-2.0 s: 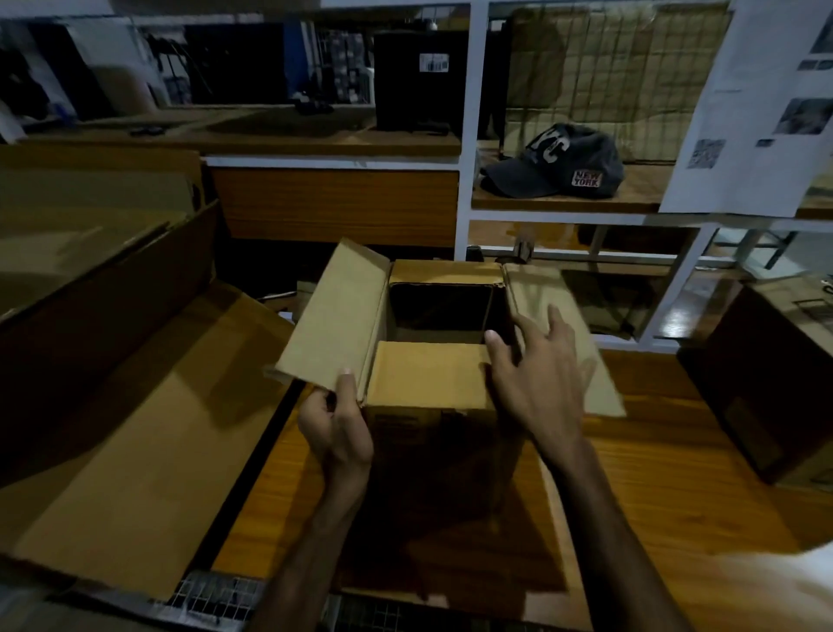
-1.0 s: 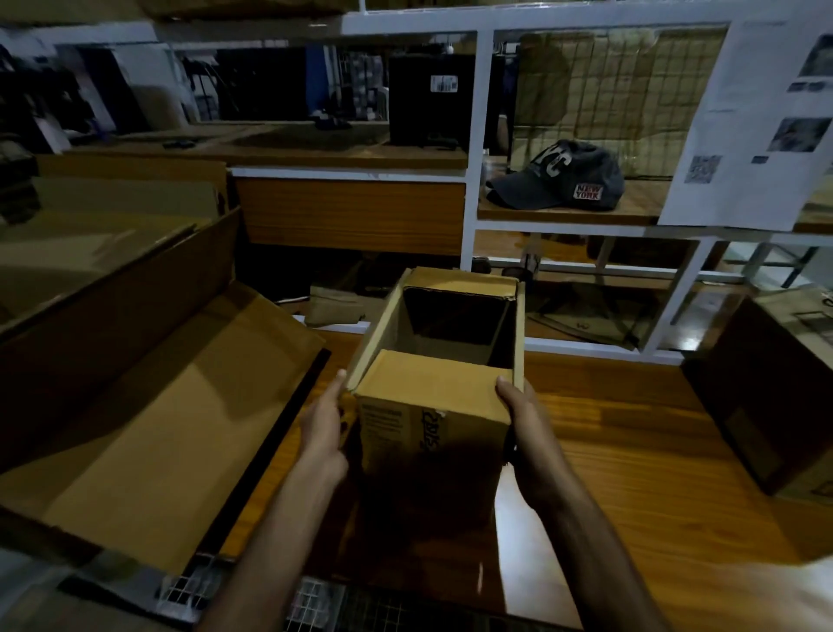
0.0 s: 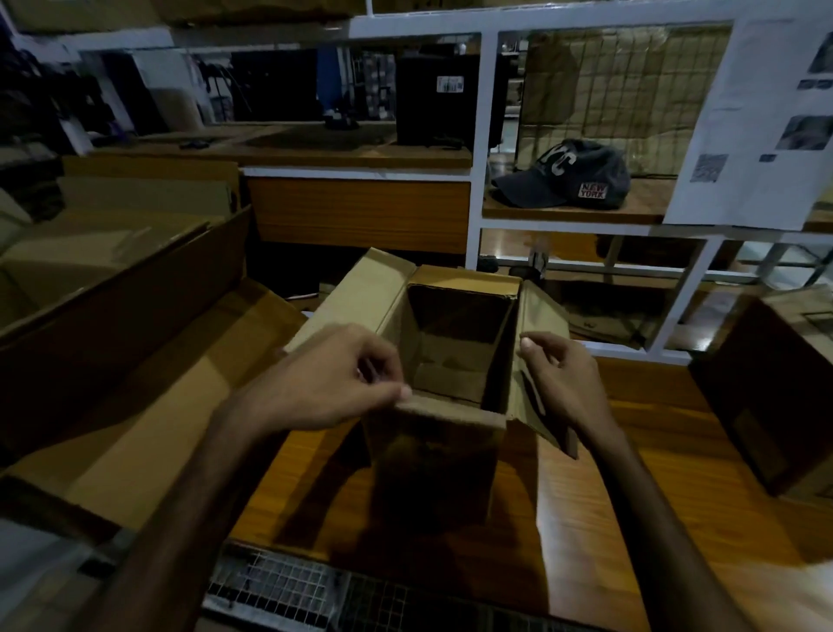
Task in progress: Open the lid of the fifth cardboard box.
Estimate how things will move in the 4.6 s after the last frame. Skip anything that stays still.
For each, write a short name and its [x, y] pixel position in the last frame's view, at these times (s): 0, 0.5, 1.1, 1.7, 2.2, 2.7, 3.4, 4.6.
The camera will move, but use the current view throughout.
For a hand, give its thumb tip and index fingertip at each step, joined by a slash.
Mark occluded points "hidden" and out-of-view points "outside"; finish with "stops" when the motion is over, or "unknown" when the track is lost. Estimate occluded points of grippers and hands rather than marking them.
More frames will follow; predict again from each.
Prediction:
medium tan cardboard box: [445, 384] [438, 376] [424, 373] [414, 372] [411, 373] [402, 361] [456, 376] [428, 422]
left hand: [408, 388]/[403, 390] [414, 437]/[442, 405] [315, 407]/[339, 403] [294, 411]/[314, 339] [317, 403]/[293, 362] [312, 380]/[296, 338] [375, 329]/[394, 299] [346, 353]/[388, 319]
right hand: [527, 339]/[522, 330] [443, 368]/[443, 355] [500, 324]/[508, 288] [521, 337]/[527, 319] [517, 339]/[538, 319] [509, 354]/[521, 320] [542, 428]/[603, 399] [464, 552]/[575, 569]

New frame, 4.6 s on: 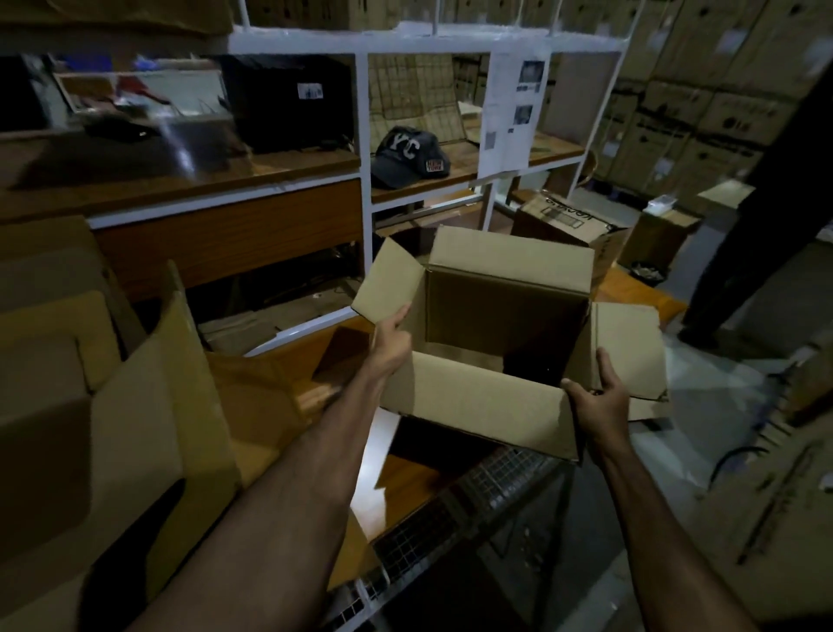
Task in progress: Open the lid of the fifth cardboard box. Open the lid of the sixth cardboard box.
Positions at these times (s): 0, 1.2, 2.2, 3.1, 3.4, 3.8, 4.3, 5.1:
medium tan cardboard box: [498, 341] outside outside outside outside outside outside outside
right hand: [564, 379]/[602, 350] outside outside outside/[34, 467] outside/[43, 470] outside/[39, 468] outside/[43, 496] outside

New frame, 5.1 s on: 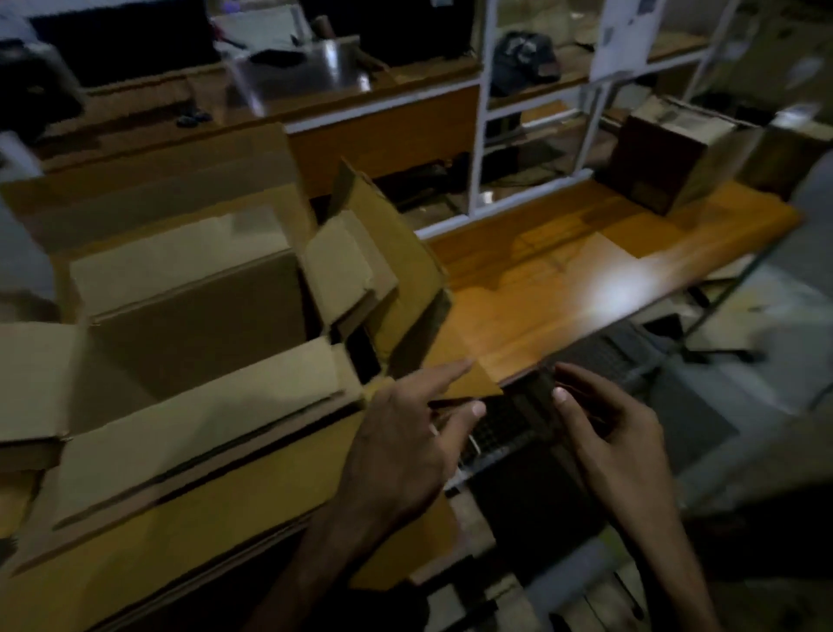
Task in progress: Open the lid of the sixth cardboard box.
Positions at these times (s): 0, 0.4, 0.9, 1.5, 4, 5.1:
smaller printed cardboard box: [679, 154] [679, 154] [679, 154] [679, 154] [598, 191] [603, 203]
left hand: [481, 402]/[470, 349] [626, 391]/[618, 349] [580, 287]/[565, 262] [586, 235]/[579, 225] [557, 215]/[558, 224] [560, 213]/[530, 239]
right hand: [559, 394]/[554, 367] [732, 416]/[728, 392] [669, 276]/[666, 262] [667, 203]/[659, 199] [574, 196]/[558, 189] [604, 184]/[589, 179]

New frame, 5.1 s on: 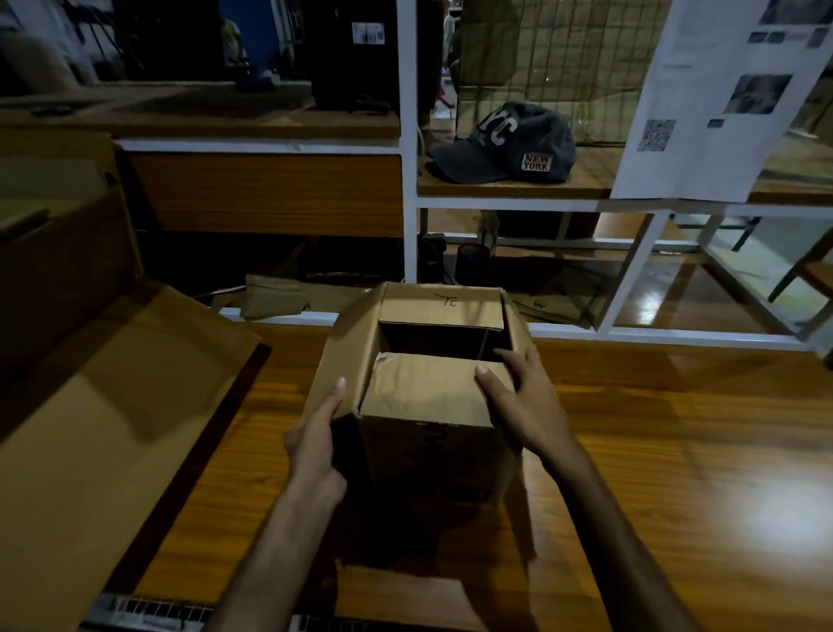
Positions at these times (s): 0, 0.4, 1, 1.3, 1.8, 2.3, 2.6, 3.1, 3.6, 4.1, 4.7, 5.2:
smaller printed cardboard box: [433, 397] [438, 394] [445, 394] [441, 398] [447, 385] [447, 387] [434, 383] [436, 400] [442, 399] [429, 392] [388, 371] [365, 375]
left hand: [353, 377]/[336, 393] [329, 392]/[304, 372] [342, 367]/[327, 343] [368, 384]/[326, 353] [375, 387]/[343, 347] [372, 390]/[352, 344] [346, 363]/[341, 325] [344, 392]/[318, 364] [378, 479]/[339, 428] [344, 395]/[337, 360] [307, 347]/[321, 319] [296, 366]/[312, 320]
right hand: [479, 363]/[492, 343] [506, 348]/[501, 358] [441, 517]/[417, 473] [438, 460]/[413, 433] [472, 340]/[474, 271] [509, 330]/[513, 313] [520, 339]/[521, 321] [519, 391]/[564, 369] [512, 371]/[539, 324] [487, 405]/[539, 361] [431, 411]/[490, 383] [401, 435]/[465, 397]

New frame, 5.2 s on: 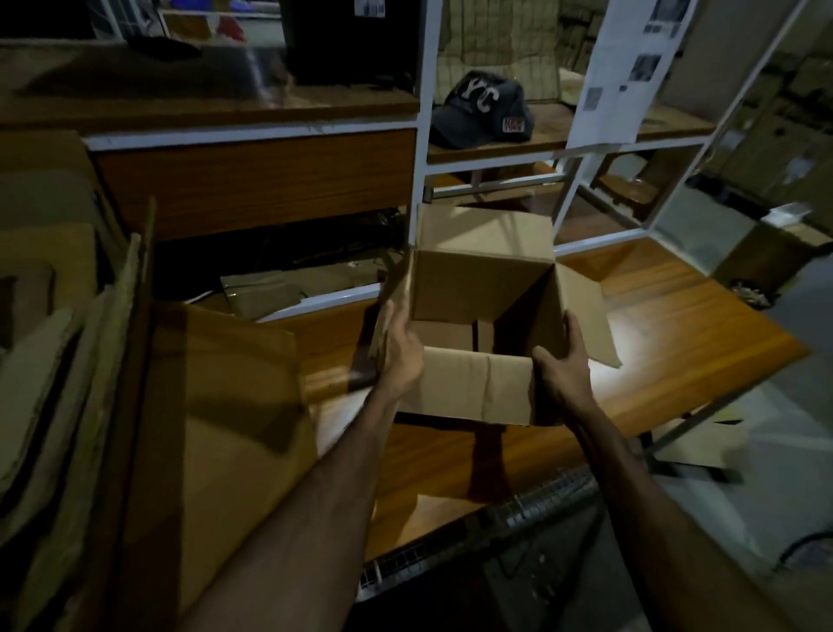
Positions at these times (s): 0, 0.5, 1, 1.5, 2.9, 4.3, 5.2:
smaller printed cardboard box: [479, 319] [469, 352] [515, 366] [432, 90] outside outside outside
left hand: [404, 334]/[400, 291] [390, 365]/[353, 336] [402, 347]/[368, 293] outside unknown
right hand: [536, 348]/[567, 308] [536, 408]/[595, 357] [606, 452]/[695, 411] [776, 429]/outside outside outside outside

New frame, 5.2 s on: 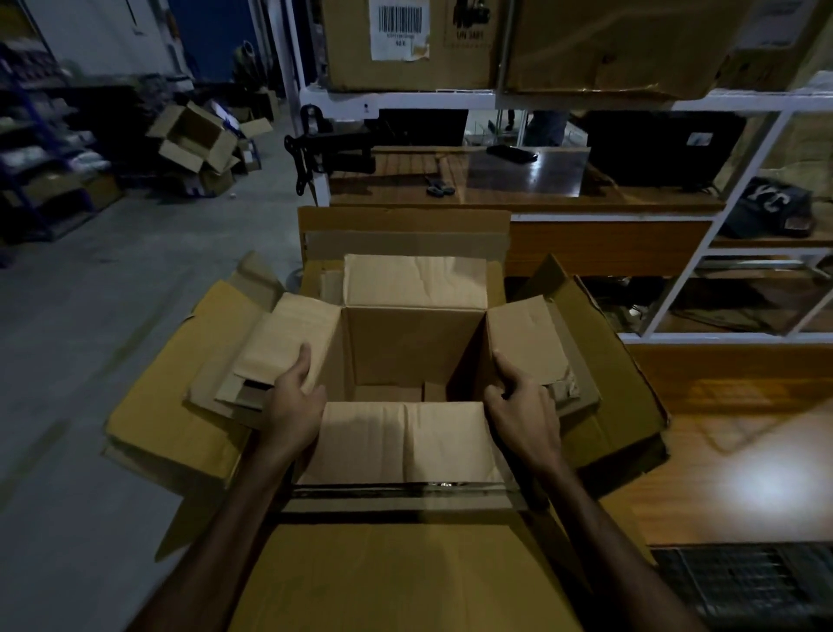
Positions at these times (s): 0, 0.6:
left hand: [319, 383]/[299, 341] [316, 374]/[284, 332]

